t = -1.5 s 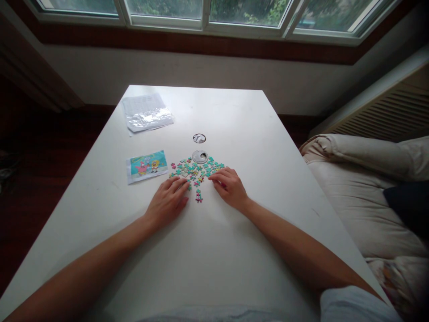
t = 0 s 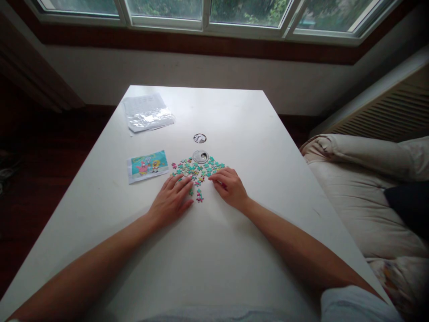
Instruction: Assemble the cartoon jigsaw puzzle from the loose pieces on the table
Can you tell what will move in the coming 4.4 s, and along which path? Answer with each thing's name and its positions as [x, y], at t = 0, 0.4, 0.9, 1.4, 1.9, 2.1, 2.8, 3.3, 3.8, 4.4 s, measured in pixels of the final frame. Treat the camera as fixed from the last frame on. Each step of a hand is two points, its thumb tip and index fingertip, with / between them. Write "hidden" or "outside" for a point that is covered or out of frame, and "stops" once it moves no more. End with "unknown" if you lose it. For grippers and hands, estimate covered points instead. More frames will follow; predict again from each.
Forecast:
left hand: [192, 200]/[196, 183] [193, 202]/[197, 184] [190, 196]/[195, 184] [194, 197]/[197, 181] [191, 197]/[195, 183] [193, 198]/[198, 182] [194, 197]/[198, 179] [193, 196]/[197, 181] [197, 212]/[208, 206] [181, 184]/[185, 179]
right hand: [215, 180]/[210, 182] [215, 181]/[209, 182] [221, 175]/[215, 172] [230, 170]/[223, 166] [237, 171]/[230, 168] [239, 169]/[231, 168] [228, 183]/[228, 186] [225, 185]/[222, 183] [222, 186]/[223, 184] [222, 179]/[219, 180]

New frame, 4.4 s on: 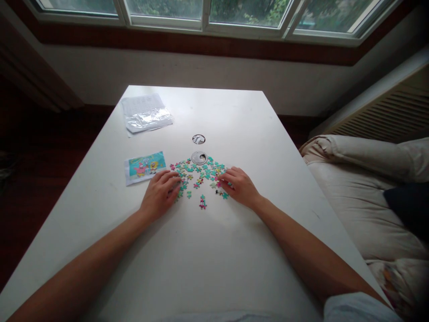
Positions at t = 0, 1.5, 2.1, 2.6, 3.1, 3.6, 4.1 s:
cartoon reference picture: [145, 167] [145, 167] [145, 167] [145, 167] [145, 167] [135, 169] [136, 169]
left hand: [179, 187]/[183, 181] [185, 193]/[188, 179] [185, 194]/[188, 184] [172, 179]/[176, 174] [171, 169]/[173, 168] [169, 171]/[168, 172] [168, 169]/[168, 169]

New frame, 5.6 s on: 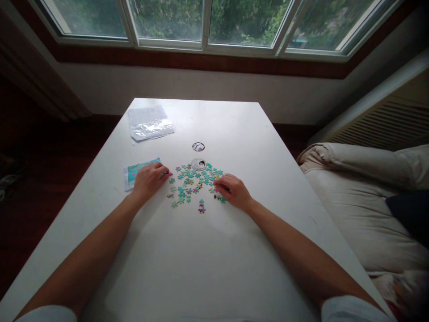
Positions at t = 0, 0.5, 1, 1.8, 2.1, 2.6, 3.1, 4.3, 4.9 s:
pink puzzle piece: [170, 174] [169, 175] [168, 175] [179, 225] [204, 218] [202, 220] [206, 217] [210, 210] [211, 209]
left hand: [170, 174]/[169, 173] [169, 173]/[166, 175] [167, 176]/[168, 175] [172, 237]/[180, 227] [199, 239]/[206, 222] [198, 241]/[205, 233] [195, 233]/[204, 228] [193, 221]/[201, 209] [193, 221]/[200, 210]
right hand: [217, 186]/[214, 188] [224, 180]/[221, 179] [224, 180]/[220, 179] [224, 180]/[220, 180] [222, 183]/[218, 184] [211, 197]/[208, 200] [206, 219]/[209, 213] [210, 210]/[211, 208] [213, 207]/[213, 210]

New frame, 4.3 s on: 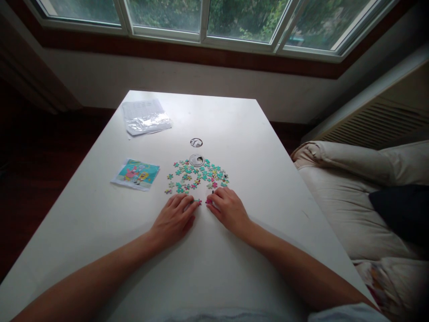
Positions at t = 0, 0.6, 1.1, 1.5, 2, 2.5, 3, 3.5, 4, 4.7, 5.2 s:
pink puzzle piece: [208, 205] [209, 204] [201, 216] [208, 202] [204, 202] [204, 203] [205, 203] [204, 204] [205, 202] [203, 204] [200, 208]
right hand: [208, 205]/[209, 203] [211, 202]/[211, 204] [202, 220]/[203, 219] [207, 203]/[211, 203] [207, 200]/[206, 200] [207, 201]/[206, 200] [207, 202]/[207, 203] [207, 200]/[206, 202] [208, 199]/[206, 201] [207, 207]/[203, 206] [207, 206]/[208, 207]

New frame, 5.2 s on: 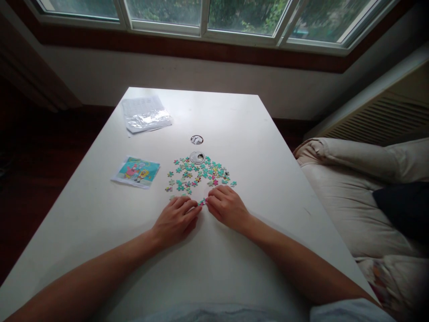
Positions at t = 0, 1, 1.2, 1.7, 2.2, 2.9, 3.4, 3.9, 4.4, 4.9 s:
joined teal and pink puzzle pieces: [203, 202] [199, 197] [199, 195] [192, 195] [193, 193] [195, 192] [195, 192] [197, 193] [198, 195] [204, 198]
pink puzzle piece: [200, 206] [199, 202] [198, 201] [194, 200] [194, 198] [196, 199] [196, 199] [198, 200] [200, 201] [206, 204]
left hand: [195, 217]/[202, 209] [194, 218]/[201, 212] [193, 217]/[201, 208] [193, 215]/[197, 211] [192, 215]/[198, 209] [194, 219]/[200, 213] [193, 217]/[200, 209] [195, 220]/[201, 211] [197, 226]/[204, 214] [202, 227]/[210, 216]
right hand: [208, 204]/[208, 205] [210, 195]/[207, 196] [210, 192]/[207, 193] [202, 187]/[199, 186] [198, 185]/[198, 184] [203, 184]/[203, 182] [203, 184]/[202, 185] [203, 184]/[202, 183] [225, 166]/[223, 168] [220, 183]/[221, 182]

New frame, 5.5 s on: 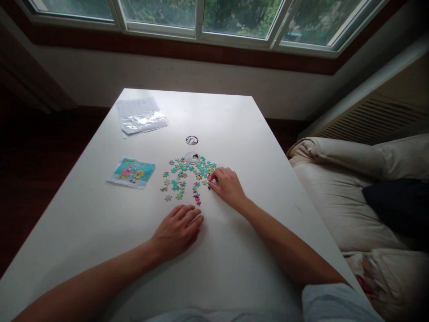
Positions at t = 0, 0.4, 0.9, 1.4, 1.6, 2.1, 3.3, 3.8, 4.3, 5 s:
pink puzzle piece: [210, 181] [206, 183] [204, 186] [203, 187] [204, 190] [203, 188] [202, 194] [199, 195] stops
right hand: [211, 182]/[212, 181] [208, 186]/[204, 182] [205, 189]/[203, 184] [205, 189]/[201, 187] [203, 192]/[205, 191] [206, 189]/[206, 185] [204, 193]/[204, 193] [202, 195]/[198, 192] [202, 195]/[197, 196] [200, 197]/[199, 198]

